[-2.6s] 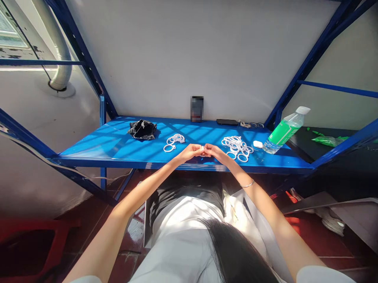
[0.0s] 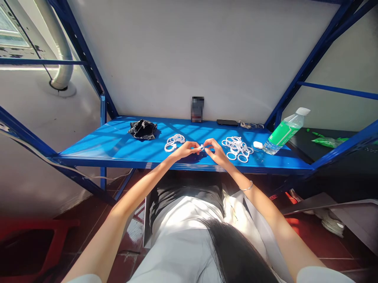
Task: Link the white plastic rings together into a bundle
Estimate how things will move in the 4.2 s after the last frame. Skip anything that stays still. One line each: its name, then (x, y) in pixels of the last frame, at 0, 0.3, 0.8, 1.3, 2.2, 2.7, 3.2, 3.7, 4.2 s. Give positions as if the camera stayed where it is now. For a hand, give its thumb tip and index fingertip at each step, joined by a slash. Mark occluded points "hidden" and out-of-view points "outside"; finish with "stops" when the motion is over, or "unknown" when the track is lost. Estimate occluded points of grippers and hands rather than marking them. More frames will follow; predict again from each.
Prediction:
white plastic ring: (201, 147) (202, 150) (203, 152) (202, 149) (176, 142) hidden hidden hidden hidden
white plastic ring: hidden hidden hidden hidden (216, 143) (204, 146) (197, 147) (203, 149) (208, 157)
left hand: (203, 149)/(200, 152) (205, 149)/(199, 157) (206, 150)/(198, 158) (202, 147)/(195, 156) (177, 144)/(172, 147) (188, 141)/(184, 145) (202, 148)/(199, 154) (205, 147)/(201, 158) (212, 154)/(197, 160)
right hand: (205, 148)/(202, 147) (202, 149)/(206, 157) (201, 149)/(209, 157) (203, 148)/(201, 154) (217, 145)/(212, 145) (206, 148)/(201, 146) (203, 151)/(200, 147) (203, 151)/(203, 152) (207, 157)/(209, 162)

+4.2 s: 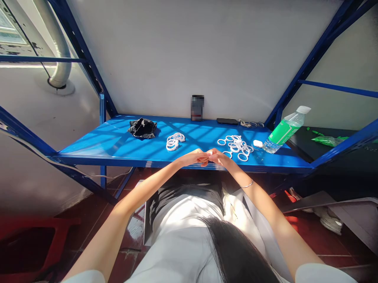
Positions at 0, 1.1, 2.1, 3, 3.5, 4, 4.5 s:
white plastic ring: (208, 156) (173, 131) hidden hidden hidden hidden hidden
white plastic ring: (221, 142) (221, 142) (198, 148) (207, 150) (205, 147) (182, 137) hidden
white plastic ring: hidden hidden hidden hidden hidden (225, 155) (213, 155)
left hand: (212, 153)/(197, 159) (177, 135)/(175, 138) (202, 146)/(199, 149) (207, 149)/(211, 158) (206, 147)/(201, 154) (187, 144)/(183, 147) (197, 147)/(194, 147)
right hand: (206, 155)/(209, 161) (220, 145)/(219, 144) (201, 153)/(199, 154) (208, 145)/(209, 151) (212, 141)/(210, 146) (224, 145)/(221, 145) (213, 150)/(211, 152)

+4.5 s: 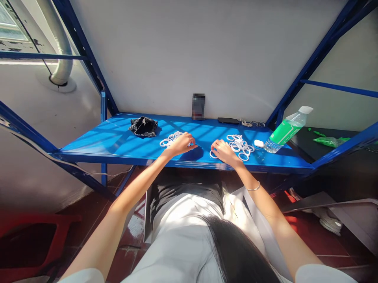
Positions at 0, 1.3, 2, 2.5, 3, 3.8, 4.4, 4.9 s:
white plastic ring: (214, 154) (206, 150) (205, 146) (184, 136) hidden hidden hidden hidden
left hand: (198, 146)/(195, 146) (206, 148)/(199, 153) (206, 144)/(199, 151) (182, 140)/(182, 143) (186, 142)/(183, 145) (205, 156)/(202, 156) (206, 157)/(204, 156) (207, 153)/(205, 154)
right hand: (214, 150)/(212, 152) (206, 153)/(211, 155) (206, 150)/(205, 149) (229, 138)/(231, 137) (224, 140)/(222, 145) (213, 146)/(210, 149) (208, 150)/(207, 152) (206, 148)/(204, 149)

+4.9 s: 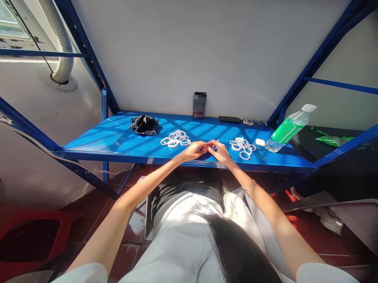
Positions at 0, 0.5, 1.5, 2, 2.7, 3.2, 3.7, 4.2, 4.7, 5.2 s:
white plastic ring: (204, 148) (204, 147) (208, 150) (207, 147) (184, 130) hidden hidden hidden hidden hidden
white plastic ring: hidden hidden (218, 145) (218, 145) (217, 145) (215, 140) (204, 144) (205, 148) stops
left hand: (208, 151)/(206, 152) (207, 145)/(204, 142) (211, 145)/(204, 149) (211, 145)/(204, 150) (188, 135)/(186, 135) (189, 136)/(187, 138) (208, 144)/(205, 147) (209, 147)/(205, 152) (211, 153)/(204, 157) (211, 152)/(197, 156)
right hand: (207, 146)/(205, 147) (206, 147)/(207, 146) (206, 149)/(214, 155) (209, 148)/(218, 154) (214, 144)/(216, 145) (214, 142)/(212, 145) (206, 150)/(204, 151) (205, 150)/(207, 152) (205, 149)/(208, 151) (206, 146)/(212, 155)

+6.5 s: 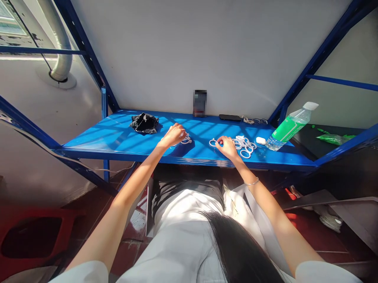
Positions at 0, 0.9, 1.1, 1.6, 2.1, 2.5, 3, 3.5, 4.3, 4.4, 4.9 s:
white plastic ring: (213, 142) (206, 146) (206, 146) (205, 149) (207, 149) (197, 136) (184, 130) hidden hidden hidden hidden
left hand: (186, 134)/(184, 137) (208, 146)/(204, 149) (210, 147)/(207, 151) (209, 151)/(204, 153) (209, 150)/(202, 153) (201, 141)/(198, 144) (186, 134)/(186, 137) (186, 134)/(187, 135) (207, 145)/(204, 148) (207, 145)/(204, 147) (208, 149)/(203, 151)
right hand: (216, 143)/(217, 144) (208, 145)/(210, 144) (206, 147)/(209, 146) (204, 155)/(212, 155) (206, 154)/(214, 154) (217, 141)/(215, 136) (226, 140)/(225, 137) (222, 141)/(215, 138) (211, 144)/(209, 138) (208, 147)/(207, 141) (206, 147)/(206, 147)

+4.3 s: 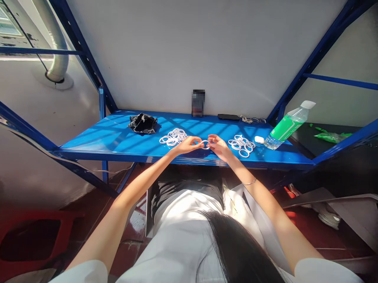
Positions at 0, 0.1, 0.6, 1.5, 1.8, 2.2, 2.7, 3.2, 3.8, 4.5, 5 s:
white plastic ring: (205, 145) (204, 145) (203, 147) (208, 147) (202, 142) (187, 135) hidden hidden hidden hidden hidden
left hand: (206, 144)/(203, 148) (206, 145)/(203, 147) (207, 148)/(202, 151) (208, 138)/(198, 149) (205, 139)/(199, 148) (190, 133)/(188, 136) (189, 134)/(188, 134) (190, 136)/(191, 135) (199, 145)/(205, 144) (200, 147)/(205, 145) (201, 147)/(202, 146)
right hand: (209, 144)/(208, 137) (207, 146)/(206, 140) (205, 146)/(205, 147) (208, 142)/(216, 151) (206, 144)/(204, 145) (216, 143)/(216, 137) (215, 142)/(216, 139) (216, 143)/(215, 141) (205, 152)/(197, 150) (208, 148)/(202, 143) (209, 144)/(207, 145)

